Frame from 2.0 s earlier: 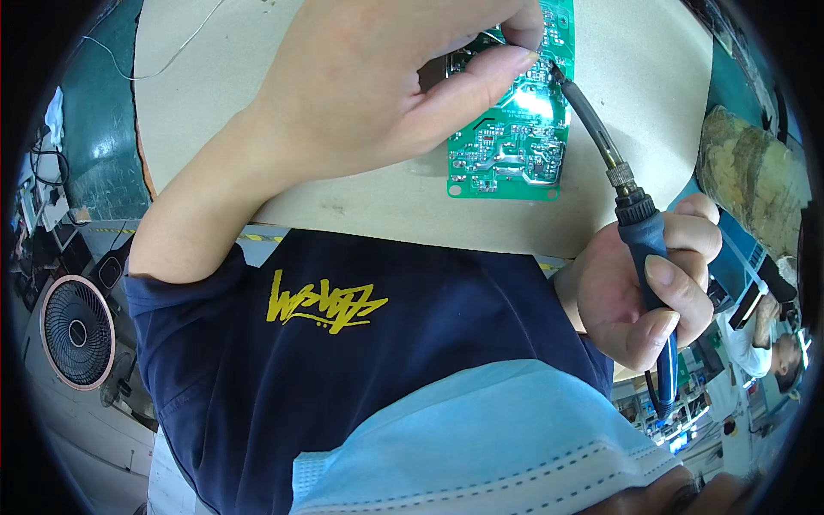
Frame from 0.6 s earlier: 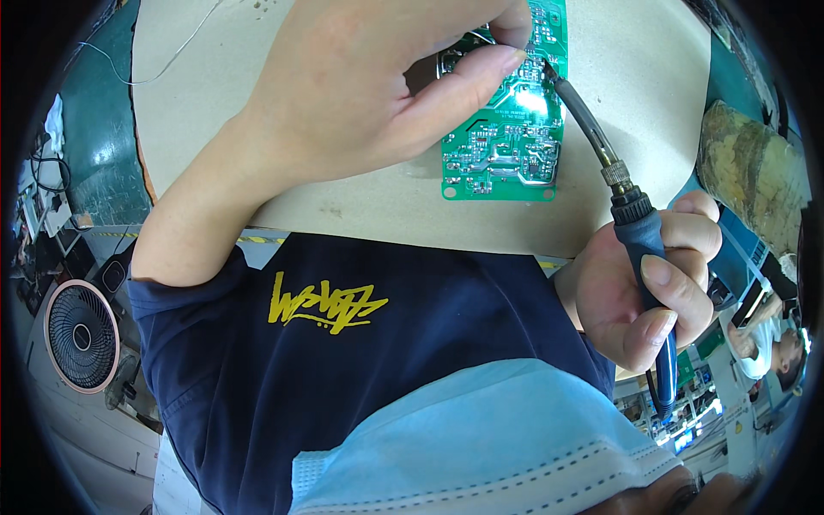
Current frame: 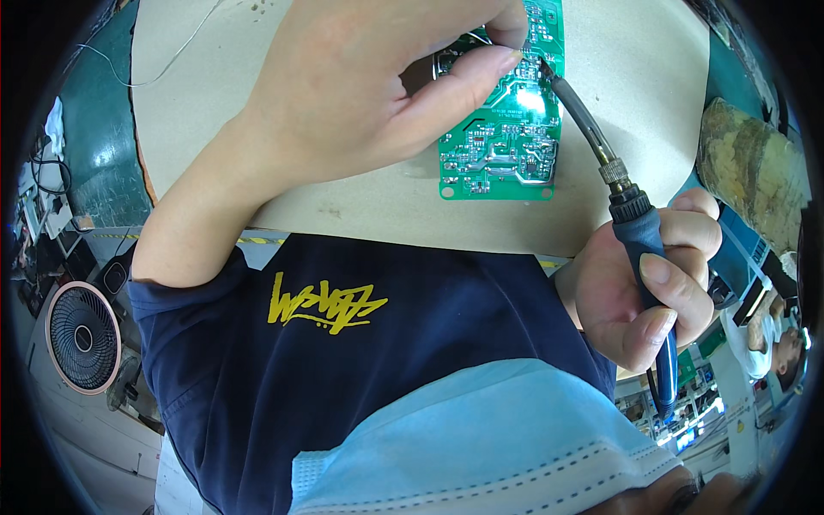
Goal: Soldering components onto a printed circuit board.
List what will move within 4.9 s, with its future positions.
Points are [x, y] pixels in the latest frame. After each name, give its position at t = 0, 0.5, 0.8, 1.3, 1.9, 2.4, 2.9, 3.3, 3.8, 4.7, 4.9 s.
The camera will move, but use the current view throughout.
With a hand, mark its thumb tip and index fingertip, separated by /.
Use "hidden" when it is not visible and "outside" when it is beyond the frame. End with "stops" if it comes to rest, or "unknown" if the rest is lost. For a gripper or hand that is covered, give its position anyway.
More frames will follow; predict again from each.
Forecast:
blue-handled soldering iron: [635, 221] [641, 227] [636, 227] [622, 232] [611, 235] [613, 236] [633, 247] [690, 187] [651, 229] [692, 211] [701, 129]
thin silver solder wire: [189, 41] [187, 42] [187, 42] [187, 42] [186, 43] [188, 41] [184, 44] [182, 48] [210, 32] [198, 51] [162, 105]
green printed circuit board: [506, 103] [506, 103] [506, 103] [506, 103] [506, 103] [506, 103] [506, 103] [506, 103] [506, 103] [506, 103] [503, 80]
left hand: [484, 52]/[504, 43] [483, 56]/[498, 46] [480, 53]/[494, 43] [476, 53]/[490, 47] [483, 48]/[504, 43] [482, 47]/[503, 42] [475, 48]/[493, 43] [455, 22]/[474, 7] [466, 39]/[478, 24] outside outside/[399, 6]
right hand: [650, 336]/[649, 262] [655, 339]/[654, 270] [645, 338]/[649, 267] [623, 348]/[624, 282] [606, 356]/[604, 286] [612, 353]/[611, 292] [625, 367]/[623, 305] [688, 322]/[705, 244] [667, 337]/[668, 265] [687, 353]/[718, 249] [685, 275]/[699, 124]

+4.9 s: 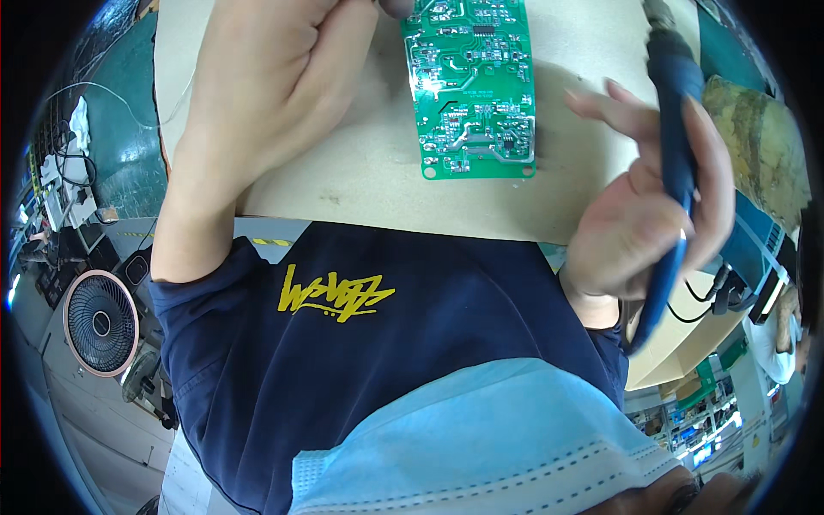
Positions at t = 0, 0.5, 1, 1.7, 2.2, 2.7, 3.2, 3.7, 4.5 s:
blue-handled soldering iron: [675, 84] [671, 116] [720, 148] [703, 129] [699, 130] [688, 112] [690, 130] [689, 128] [683, 148]
thin silver solder wire: [180, 99] [160, 88] hidden hidden hidden hidden hidden hidden [112, 164]
green printed circuit board: [472, 64] [460, 38] hidden hidden hidden hidden hidden hidden hidden
left hand: [333, 3]/[374, 9] [448, 115]/[347, 43] unknown
right hand: [672, 235]/[681, 88] [610, 247]/[660, 105] [689, 224]/[719, 145] [666, 213]/[697, 144] [678, 216]/[695, 144] [686, 202]/[694, 128] [687, 236]/[704, 156] [685, 227]/[699, 144] [669, 247]/[688, 150]

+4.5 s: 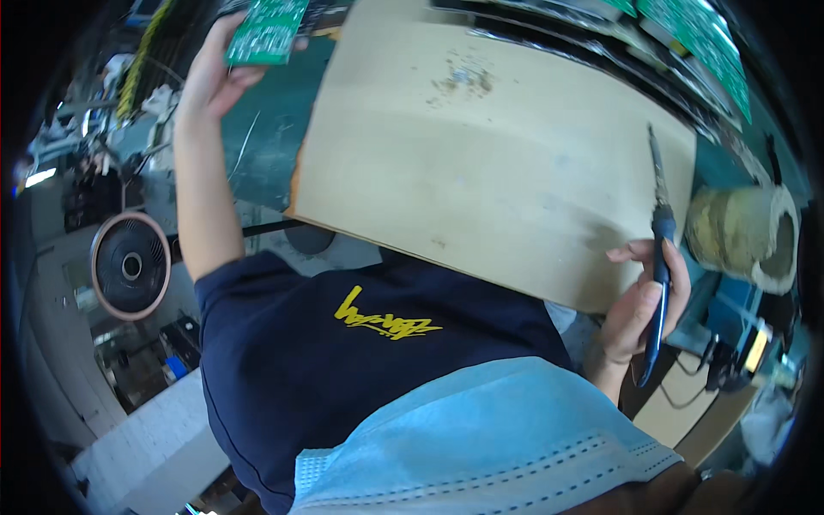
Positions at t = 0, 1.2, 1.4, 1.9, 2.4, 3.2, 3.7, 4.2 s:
blue-handled soldering iron: [663, 232] [646, 216] [644, 218] [678, 216] [606, 136] [553, 108] [545, 103] [542, 103]
thin silver solder wire: [247, 135] [381, 165] [366, 148] [295, 119] [296, 105] [316, 86] [314, 88] [310, 91]
green printed circuit board: [268, 26] [549, 216] stops
left hand: [240, 17]/[285, 18] [518, 236]/[504, 218] [519, 154]/[521, 141] [435, 40]/[446, 40] [458, 57]/[455, 63] stops
right hand: [655, 291]/[668, 235] [650, 272]/[661, 212] [648, 281]/[660, 218] [704, 293]/[702, 221] [649, 162]/[631, 126] [572, 124]/[581, 103] [560, 122]/[567, 96] [556, 121]/[566, 98]

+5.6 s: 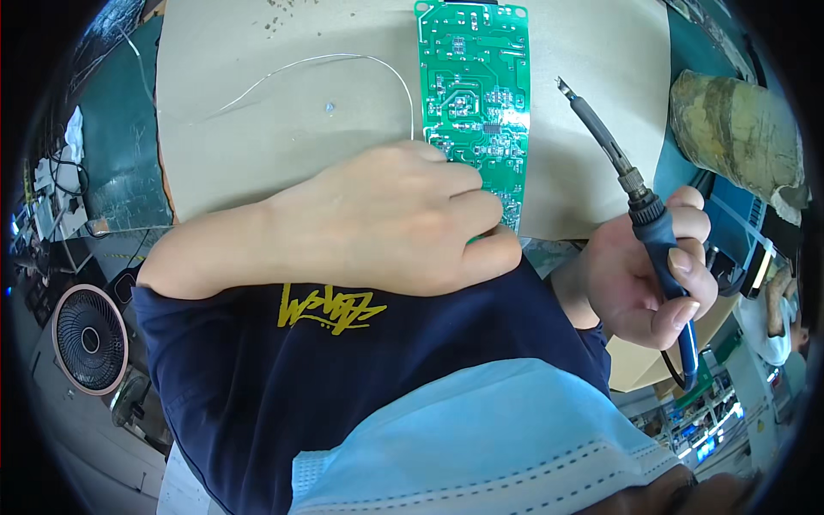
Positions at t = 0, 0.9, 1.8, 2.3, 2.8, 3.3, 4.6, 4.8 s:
blue-handled soldering iron: [653, 227] [623, 216] [620, 209] [621, 207] [621, 207] [621, 207] [601, 218] [600, 219]
thin silver solder wire: [290, 66] [216, 58] stops
green printed circuit board: [474, 113] [487, 96] stops
left hand: [463, 249]/[459, 239] [458, 58]/[462, 49] [468, 71]/[478, 56] [468, 74]/[477, 60] [470, 73]/[479, 59] [465, 76]/[479, 63] [463, 68]/[476, 57] [460, 69]/[473, 58]
right hand: [681, 326]/[678, 258] [654, 309]/[642, 244] [655, 305]/[640, 237] [654, 310]/[641, 244] [655, 309]/[641, 243] [655, 310]/[639, 245] [621, 329]/[610, 255] [621, 325]/[609, 257]

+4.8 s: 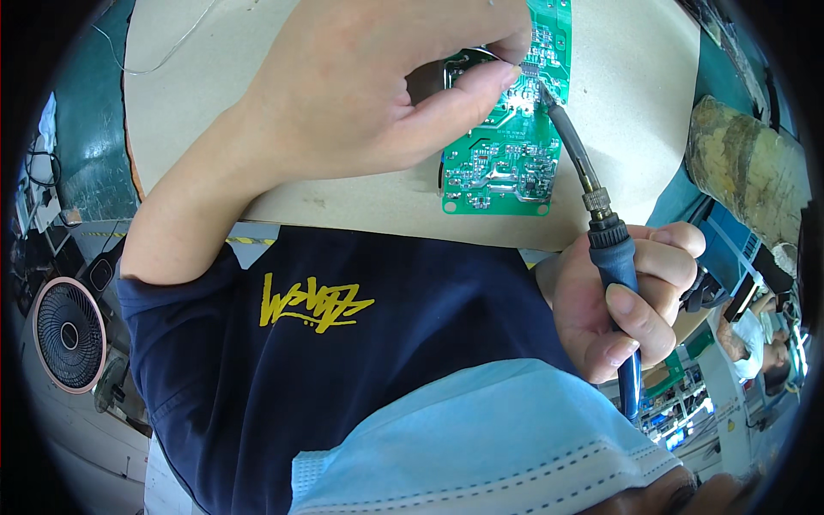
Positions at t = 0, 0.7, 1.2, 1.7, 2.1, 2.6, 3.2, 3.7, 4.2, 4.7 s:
blue-handled soldering iron: [612, 252] [607, 251] [694, 166] [691, 144] [727, 180] [722, 209] [707, 189] [686, 147] [579, 49] [547, 34]
thin silver solder wire: [187, 36] [184, 38] [188, 35] [148, 60] [145, 58] hidden hidden hidden hidden hidden
green printed circuit board: [511, 106] [511, 106] [511, 106] [500, 79] [519, 47] hidden hidden hidden hidden hidden
left hand: [483, 65]/[505, 58] [477, 64]/[498, 53] outside [431, 90]/[365, 43] [439, 111]/[394, 29] unknown
right hand: [617, 361]/[616, 295] [608, 366]/[605, 296] [673, 303]/[707, 182] [662, 277]/[695, 135] [706, 263]/[727, 175] [684, 291]/[718, 213] [678, 280]/[707, 219] [669, 213]/[686, 161] [568, 184]/[591, 74] [537, 150]/[551, 54]

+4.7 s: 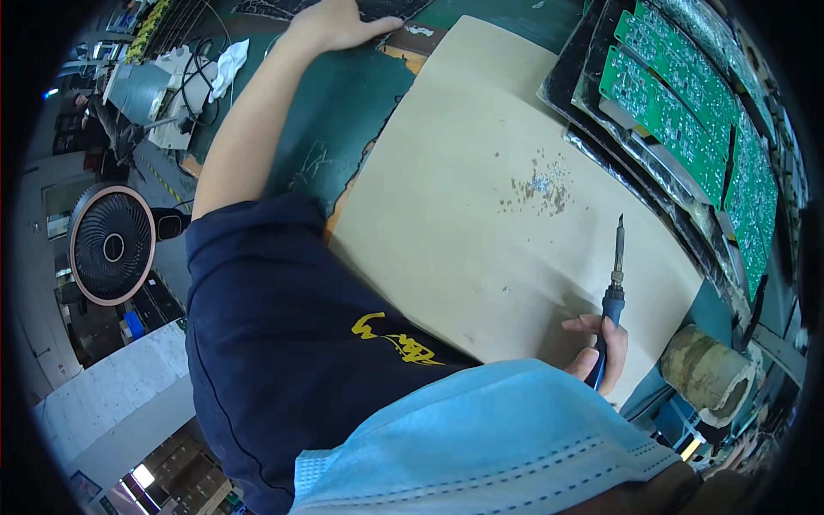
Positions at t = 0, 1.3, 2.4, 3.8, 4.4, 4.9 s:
blue-handled soldering iron: [613, 306] [612, 336] [614, 329] [587, 353] [607, 378] [659, 333]
thin silver solder wire: hidden [258, 51] hidden hidden [424, 217] [376, 167]
green printed circuit board: hidden hidden hidden [577, 312] [566, 327] [572, 330]
black tape-wrapped flat tray: [380, 10] [324, 51] [405, 105] stops
left hand: [387, 22]/[332, 8] [413, 70]/[394, 61] outside [527, 313]/[517, 306] [573, 292]/[588, 256] [527, 161]/[521, 159]
right hand: [588, 355]/[610, 315] [588, 376]/[610, 338] [591, 377]/[612, 336] [535, 369]/[546, 362] [546, 402]/[585, 380] [682, 397]/[681, 333]

